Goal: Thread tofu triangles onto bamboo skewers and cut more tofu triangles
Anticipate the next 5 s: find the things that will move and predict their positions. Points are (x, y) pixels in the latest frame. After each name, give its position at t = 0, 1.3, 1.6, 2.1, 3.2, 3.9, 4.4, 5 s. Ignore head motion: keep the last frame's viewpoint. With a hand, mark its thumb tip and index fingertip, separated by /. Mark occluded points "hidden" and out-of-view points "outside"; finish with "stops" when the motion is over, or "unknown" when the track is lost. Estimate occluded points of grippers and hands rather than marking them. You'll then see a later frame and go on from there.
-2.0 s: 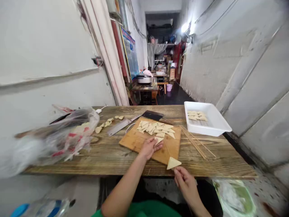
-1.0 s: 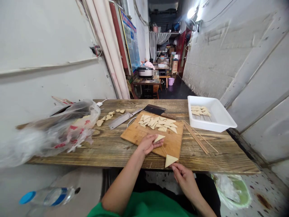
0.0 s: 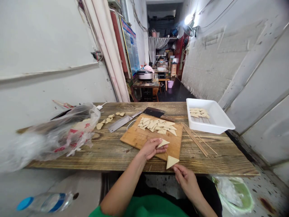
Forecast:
bamboo skewer with tofu: (171, 161) (188, 155) (191, 156) (192, 156) (172, 165) stops
tofu triangle: (163, 143) (186, 147) (188, 147) (190, 148) (168, 156) stops
tofu triangle: hidden hidden (173, 124) (175, 140) (161, 139) (162, 140) (164, 142) (166, 143)
left hand: (163, 140)/(164, 141) (176, 136)/(182, 138) (178, 134)/(181, 137) (175, 144)/(177, 141) (159, 138)/(160, 137) (161, 139)/(162, 139) (163, 140)/(165, 141) (166, 141)/(166, 142)
right hand: (173, 168)/(170, 169) (189, 163)/(186, 161) (191, 164)/(188, 162) (194, 164)/(190, 162) (176, 172)/(171, 172) stops

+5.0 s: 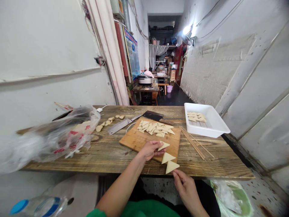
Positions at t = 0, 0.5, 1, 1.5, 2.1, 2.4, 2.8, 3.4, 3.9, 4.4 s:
bamboo skewer with tofu: (171, 166) (170, 165) (170, 164) (169, 163) (174, 153) (204, 119) (198, 116) (200, 119) stops
tofu triangle: (168, 157) (167, 157) (166, 155) (165, 155) (170, 146) (201, 114) hidden hidden hidden hidden
tofu triangle: (164, 145) (164, 146) (164, 146) (164, 146) (166, 138) (198, 110) hidden hidden hidden hidden
left hand: (164, 143)/(164, 145) (164, 144)/(165, 146) (165, 144)/(165, 146) (164, 144)/(164, 145) (156, 140)/(156, 138) (154, 143)/(153, 139) (154, 143)/(154, 139) (155, 143)/(154, 140) (154, 143)/(154, 140) (161, 131)/(163, 128)
right hand: (173, 174)/(169, 172) (173, 172)/(169, 171) (172, 171)/(168, 169) (171, 169)/(167, 168) (184, 168)/(179, 165) (210, 128)/(209, 128) (201, 116)/(204, 115) (205, 130)/(205, 135) (203, 147)/(202, 150) (204, 147)/(205, 149)

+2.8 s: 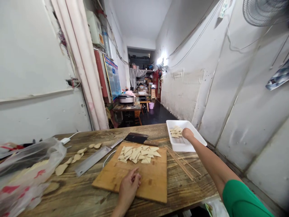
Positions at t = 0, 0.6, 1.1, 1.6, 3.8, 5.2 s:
bamboo skewer: hidden hidden hidden (182, 162) (157, 197) (152, 196)
left hand: (139, 174)/(140, 168) (140, 174)/(139, 169) (140, 174)/(139, 169) (146, 156)/(148, 152) (139, 171)/(138, 170) (139, 169)/(140, 168)
right hand: (181, 132)/(183, 130) (187, 147)/(188, 151) (189, 165)/(189, 168) (190, 164)/(191, 166) (164, 210)/(161, 205) (158, 211)/(153, 199)

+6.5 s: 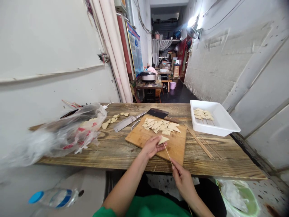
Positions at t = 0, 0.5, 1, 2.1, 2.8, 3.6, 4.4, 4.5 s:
bamboo skewer: (170, 159) (171, 160) (170, 159) (174, 153) (181, 153) (179, 154) (167, 159) (167, 159)
tofu triangle: (163, 140) (165, 141) (165, 142) (175, 153) (181, 153) (179, 154) (167, 159) (167, 159)
left hand: (162, 137)/(163, 138) (164, 138)/(165, 140) (163, 138)/(165, 139) (175, 149)/(176, 151) (174, 130)/(173, 127) (156, 135)/(156, 136) (158, 135)/(157, 136) (158, 135)/(157, 136)
right hand: (173, 167)/(169, 159) (173, 168)/(169, 159) (173, 171)/(170, 160) (176, 162)/(173, 159) (182, 161)/(179, 158) (180, 162)/(176, 161) (170, 167)/(166, 168) (170, 166)/(166, 168)

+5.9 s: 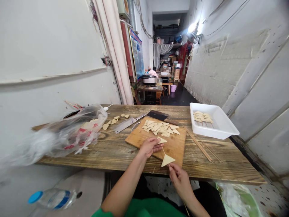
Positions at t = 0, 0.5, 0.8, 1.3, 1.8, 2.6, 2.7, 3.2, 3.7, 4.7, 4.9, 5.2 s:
bamboo skewer: (167, 160) (167, 159) (168, 159) (169, 160) (169, 159) (171, 155) (171, 154) (189, 157) (193, 159) (172, 161) (171, 162) (170, 163)
tofu triangle: (167, 160) (167, 159) (168, 159) (169, 160) (170, 159) (171, 155) (172, 154) (189, 157) (193, 159) (172, 161) (171, 162) (170, 163)
tofu triangle: (162, 140) (164, 140) (165, 141) (166, 143) (167, 144) (170, 147) (171, 146) (187, 148) (191, 149) (168, 153) (167, 154) (166, 154)
tofu triangle: hidden hidden hidden hidden hidden hidden hidden hidden (179, 131) (157, 139) stops
left hand: (161, 140)/(160, 140) (162, 138)/(163, 139) (163, 139)/(164, 140) (164, 141)/(165, 142) (165, 142)/(166, 143) (170, 143)/(171, 145) (168, 141)/(171, 142) (178, 134)/(180, 135) (180, 130)/(181, 129) (160, 138)/(160, 136) stops
right hand: (169, 167)/(165, 167) (170, 167)/(166, 165) (170, 168)/(167, 165) (171, 168)/(168, 165) (172, 167)/(168, 163) (174, 162)/(169, 160) (175, 161)/(171, 159) (191, 165)/(187, 161) (195, 168)/(190, 163) (176, 170)/(171, 169) (175, 171)/(170, 169) (173, 171)/(169, 170)

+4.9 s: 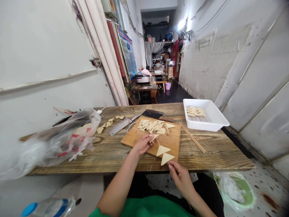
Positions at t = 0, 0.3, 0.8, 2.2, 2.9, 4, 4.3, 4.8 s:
bamboo skewer: (166, 158) (165, 159) (165, 158) (166, 157) (166, 158) (182, 152) (202, 121) hidden
tofu triangle: (166, 158) (165, 159) (165, 158) (166, 157) (166, 158) (182, 152) (202, 121) hidden
tofu triangle: (162, 150) (161, 151) (161, 150) (162, 149) (163, 150) (179, 144) (199, 116) hidden
tofu triangle: (154, 137) (154, 138) (156, 138) (159, 139) (161, 141) (177, 138) (197, 112) hidden
left hand: (155, 136)/(156, 135) (153, 136)/(155, 135) (155, 136)/(156, 136) (158, 136)/(162, 135) (161, 138)/(164, 137) (170, 128)/(167, 126) (170, 128)/(168, 127) (167, 131)/(166, 128)
right hand: (170, 166)/(166, 165) (169, 166)/(165, 166) (169, 165)/(165, 164) (169, 164)/(165, 163) (170, 166)/(165, 163) (185, 160)/(181, 157) (204, 128)/(202, 128) unknown

